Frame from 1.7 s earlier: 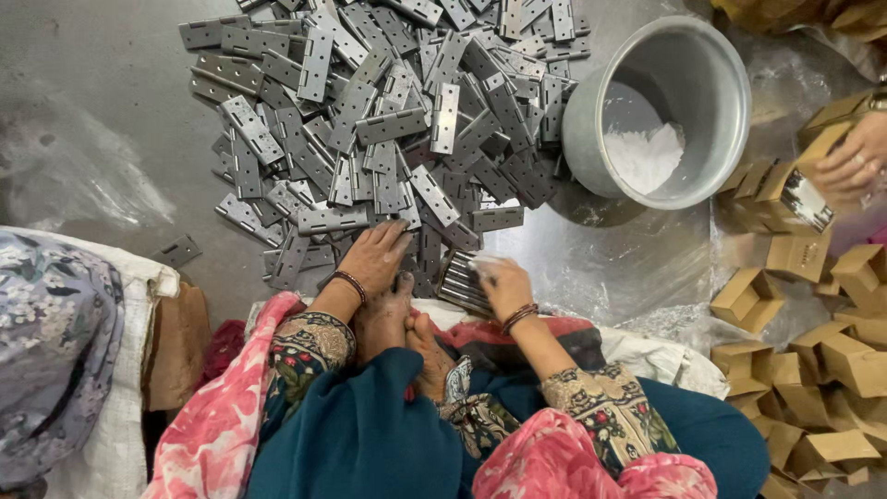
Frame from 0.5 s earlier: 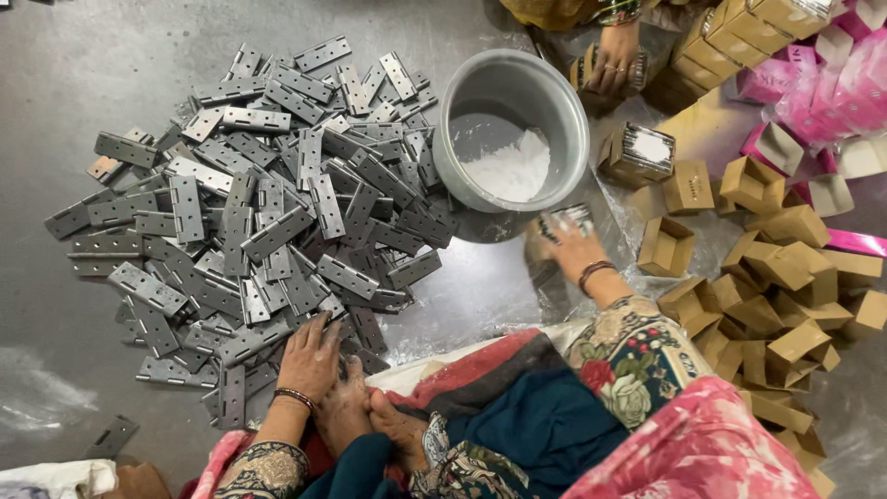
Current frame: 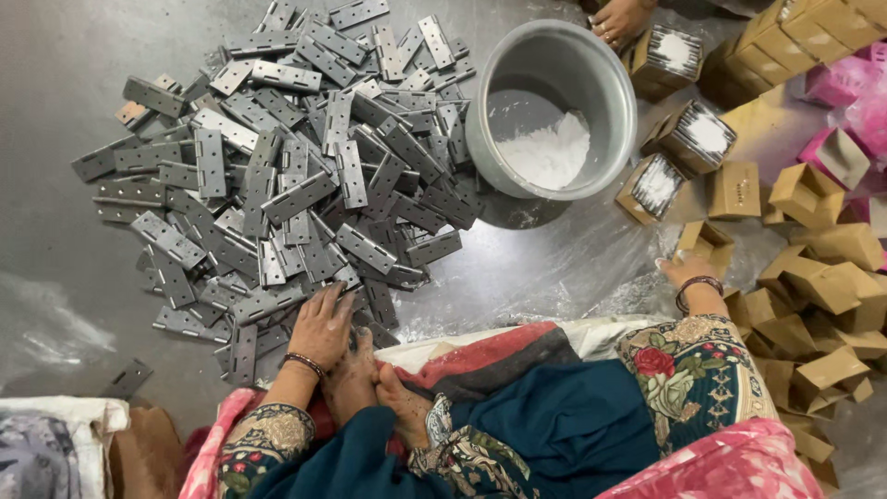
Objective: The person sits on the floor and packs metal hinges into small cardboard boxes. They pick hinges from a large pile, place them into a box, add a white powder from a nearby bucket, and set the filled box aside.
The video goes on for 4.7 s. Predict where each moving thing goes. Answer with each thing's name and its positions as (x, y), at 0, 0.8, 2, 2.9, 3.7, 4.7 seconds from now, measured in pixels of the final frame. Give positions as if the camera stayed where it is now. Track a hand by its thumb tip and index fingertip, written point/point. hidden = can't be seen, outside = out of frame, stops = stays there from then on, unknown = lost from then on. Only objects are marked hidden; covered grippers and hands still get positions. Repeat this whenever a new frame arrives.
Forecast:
small brown cardboard box: (704, 248) (417, 300) (420, 310) (419, 314) stops
steel hinge: (434, 249) (434, 249) (497, 245) (427, 329) hidden hidden
steel hinge: hidden hidden hidden (449, 255) (430, 293) hidden
left hand: (348, 317)/(350, 293) (380, 329)/(388, 303) (404, 348)/(405, 341) (405, 344)/(409, 327) (401, 348)/(402, 341) (405, 351)/(404, 346)
right hand: (657, 256)/(681, 245) (433, 270)/(426, 255) (492, 271)/(504, 261) (430, 322)/(428, 316) (441, 308)/(447, 298) (449, 275)/(455, 257)

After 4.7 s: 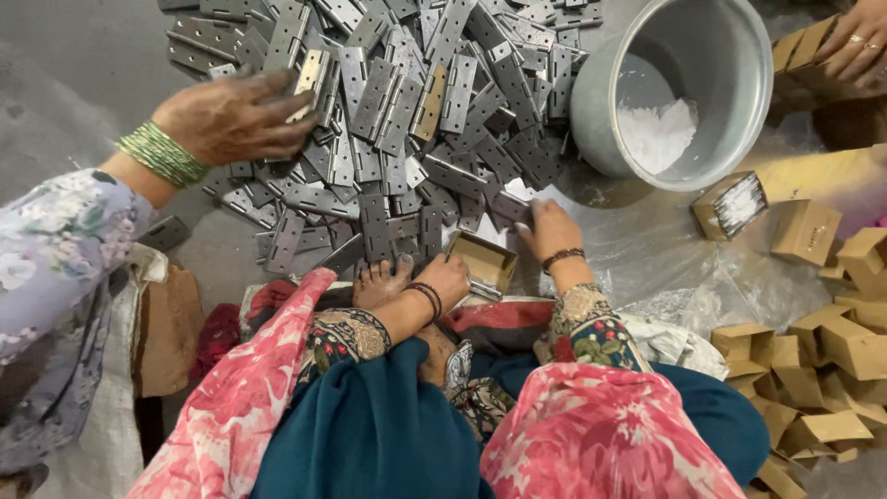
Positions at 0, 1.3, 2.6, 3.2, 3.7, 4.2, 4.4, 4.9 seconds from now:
steel hinge: (510, 208) (510, 202) (485, 273) hidden hidden hidden hidden hidden
steel hinge: (453, 177) (453, 177) (453, 177) (454, 186) (554, 222) (490, 274) hidden hidden
steel hinge: hidden hidden hidden hidden (485, 210) (485, 210) (485, 210) (549, 221)
left hand: (456, 290)/(455, 285) (459, 280)/(463, 267) (464, 281)/(464, 273) (465, 280)/(465, 275) (462, 284)/(466, 274) (463, 283)/(471, 268) (461, 281)/(477, 254) (460, 281)/(472, 256)
right hand: (522, 230)/(534, 214) (512, 226)/(529, 209) (499, 278)/(493, 264) (464, 215)/(472, 183) (560, 244)/(563, 233) (499, 276)/(498, 271) (507, 262)/(501, 257) (548, 247)/(565, 233)

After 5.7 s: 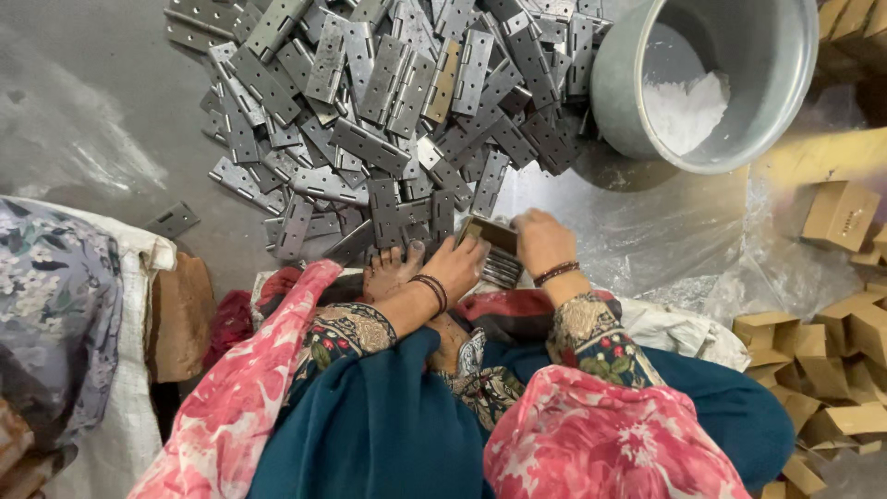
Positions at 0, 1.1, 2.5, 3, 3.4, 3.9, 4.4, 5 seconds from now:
steel hinge: (489, 183) (578, 205) (492, 232) (485, 231) hidden hidden hidden hidden
steel hinge: hidden (514, 144) (514, 144) (514, 144) (514, 144) (559, 193) (527, 228) (487, 228)
right hand: (521, 234)/(512, 225) (567, 230)/(568, 232) (505, 252)/(498, 234) (494, 253)/(495, 246) (547, 203)/(540, 186) (572, 210)/(579, 195) (542, 237)/(541, 220) (508, 255)/(504, 236)

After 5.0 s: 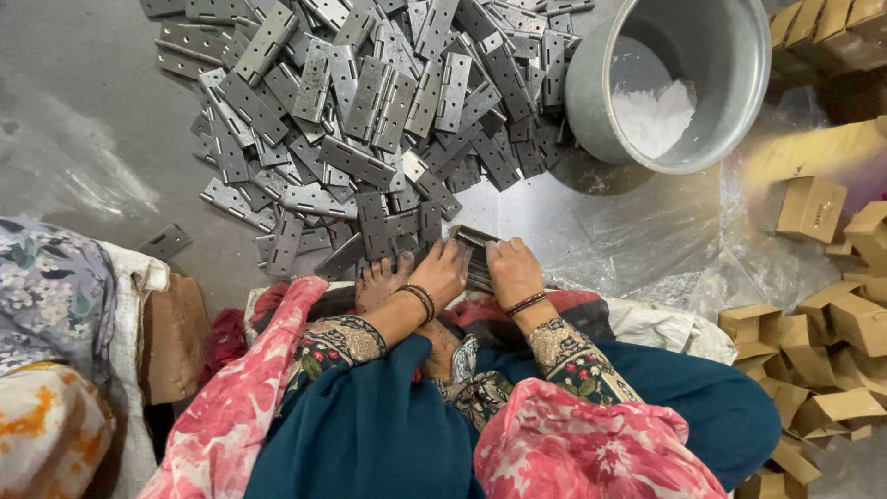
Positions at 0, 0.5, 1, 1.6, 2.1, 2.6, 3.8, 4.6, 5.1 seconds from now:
steel hinge: (496, 162) (496, 162) (503, 178) (510, 236) (477, 239) (481, 241) hidden hidden hidden
steel hinge: hidden hidden hidden hidden hidden (528, 161) (547, 231) (487, 244) hidden
left hand: (457, 277)/(463, 251) (456, 276)/(471, 243) (459, 278)/(467, 247) (457, 279)/(461, 253) (457, 277)/(465, 250) (456, 276)/(466, 247) (455, 274)/(467, 243) (457, 261)/(461, 243) (464, 237)/(451, 221)
right hand: (497, 266)/(492, 248) (491, 253)/(493, 253) (511, 197)/(525, 175) (526, 253)/(533, 243) (498, 256)/(497, 249) (501, 245)/(510, 234) (552, 256)/(562, 242) (511, 268)/(507, 255) (510, 257)/(530, 247)

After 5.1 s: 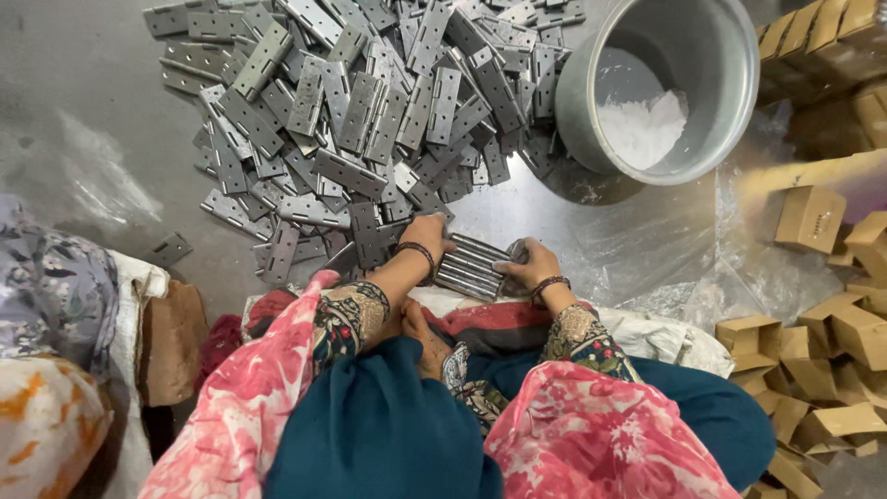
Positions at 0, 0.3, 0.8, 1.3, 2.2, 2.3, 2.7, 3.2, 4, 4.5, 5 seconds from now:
small brown cardboard box: (470, 268) (473, 266) (473, 266) (473, 266) (472, 265) (471, 264) (519, 259) (805, 135) stops
small brown cardboard box: (746, 340) (746, 340) (746, 340) (746, 340) (746, 340) (746, 340) (746, 340) (746, 340) (515, 247) (469, 254) (472, 260)
left hand: (453, 248)/(440, 232) (443, 226)/(424, 218) (404, 243)/(401, 231) (405, 245)/(401, 228) (404, 244)/(398, 230) (403, 245)/(399, 230) (408, 243)/(405, 224) (399, 247)/(396, 229) (416, 242)/(420, 229) (449, 293)/(453, 264) (439, 293)/(442, 276)
right hand: (498, 267)/(518, 257) (538, 244)/(548, 239) (609, 153)/(610, 135) (628, 143)/(635, 132) (487, 293)/(473, 278) (493, 285)/(481, 268) (472, 294)/(458, 249) (721, 248)/(712, 226) (531, 249)/(526, 226) (447, 154)/(402, 111) (476, 215)/(466, 169)

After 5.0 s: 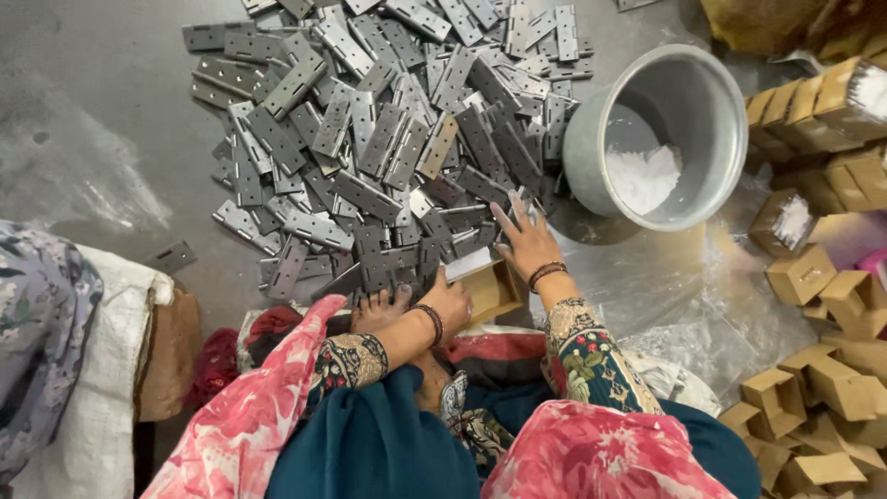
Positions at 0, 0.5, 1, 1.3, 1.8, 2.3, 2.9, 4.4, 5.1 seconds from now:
small brown cardboard box: (486, 291) (473, 276) (478, 290) (478, 297) (482, 297) (480, 297) (483, 301) (478, 301) (477, 295)
steel hinge: (516, 211) (559, 265) (581, 271) (592, 290) (539, 281) (471, 297) hidden hidden hidden
steel hinge: hidden (529, 240) (529, 240) (529, 240) (529, 240) (529, 240) (518, 246) (545, 255) hidden
left hand: (457, 324)/(460, 306) (463, 305)/(466, 294) (463, 316)/(470, 306) (462, 325)/(467, 317) (459, 322)/(462, 316) (455, 321)/(457, 315) (458, 322)/(471, 303) (451, 321)/(456, 313) (459, 319)/(464, 308)
right hand: (501, 250)/(496, 206) (555, 257)/(577, 247) (566, 282)/(584, 257) (584, 301)/(606, 287) (540, 285)/(539, 270) (483, 308)/(481, 304) (522, 263)/(522, 241) (546, 275)/(556, 263) (484, 315)/(486, 313)

